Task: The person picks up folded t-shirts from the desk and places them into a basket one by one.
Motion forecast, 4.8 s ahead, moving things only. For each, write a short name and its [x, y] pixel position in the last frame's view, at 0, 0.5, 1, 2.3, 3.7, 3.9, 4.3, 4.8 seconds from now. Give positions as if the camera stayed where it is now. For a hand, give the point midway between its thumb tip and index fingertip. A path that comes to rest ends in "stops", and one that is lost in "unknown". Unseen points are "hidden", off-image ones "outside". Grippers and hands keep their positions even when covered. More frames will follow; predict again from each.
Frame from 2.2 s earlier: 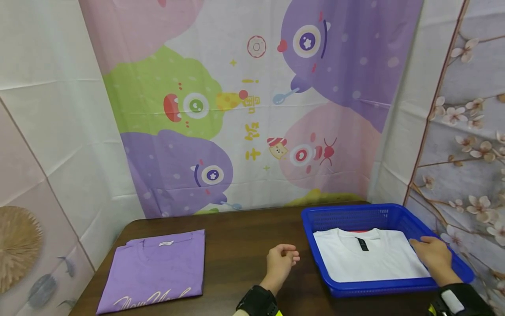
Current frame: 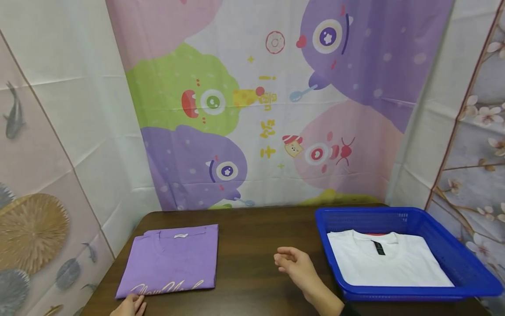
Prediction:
purple folded t-shirt: [171, 260] [171, 259] [171, 259] [173, 257] [211, 282] [212, 282] [215, 284] [242, 289]
right hand: [273, 249] [276, 252] [273, 258] [207, 268] [251, 298] [250, 287] [255, 283] [285, 291]

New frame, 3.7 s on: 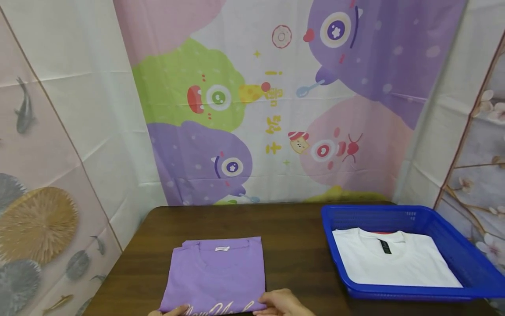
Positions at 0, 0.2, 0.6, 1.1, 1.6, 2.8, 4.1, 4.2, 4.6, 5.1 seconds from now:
purple folded t-shirt: [216, 276] [217, 276] [219, 278] [246, 284] [277, 289] [276, 286] [272, 283] [272, 283] [274, 281] [283, 280]
right hand: [255, 293] [255, 282] [259, 279] [289, 288] [322, 300] [306, 270] [304, 265] [304, 266] [308, 268] [318, 266]

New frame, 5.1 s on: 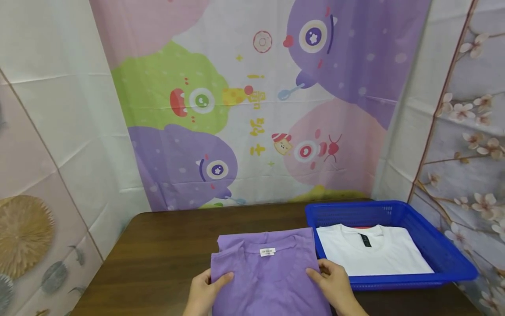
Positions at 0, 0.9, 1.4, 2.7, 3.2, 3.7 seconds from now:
purple folded t-shirt: [269, 278] [284, 268] [304, 251] [379, 217] [394, 229] [390, 235]
left hand: [229, 266] [241, 248] [256, 231] [329, 204] [345, 217] [343, 224]
right hand: [302, 263] [319, 246] [342, 230] [414, 198] [427, 212] [422, 223]

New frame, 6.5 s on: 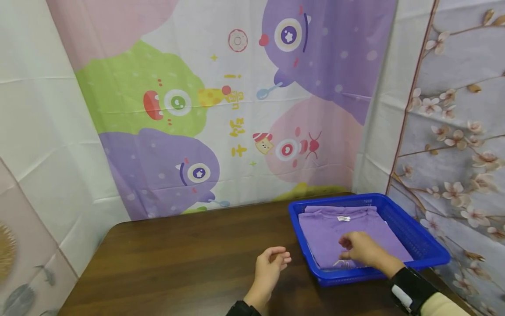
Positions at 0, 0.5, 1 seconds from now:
right hand: [333, 247] [326, 260] unknown

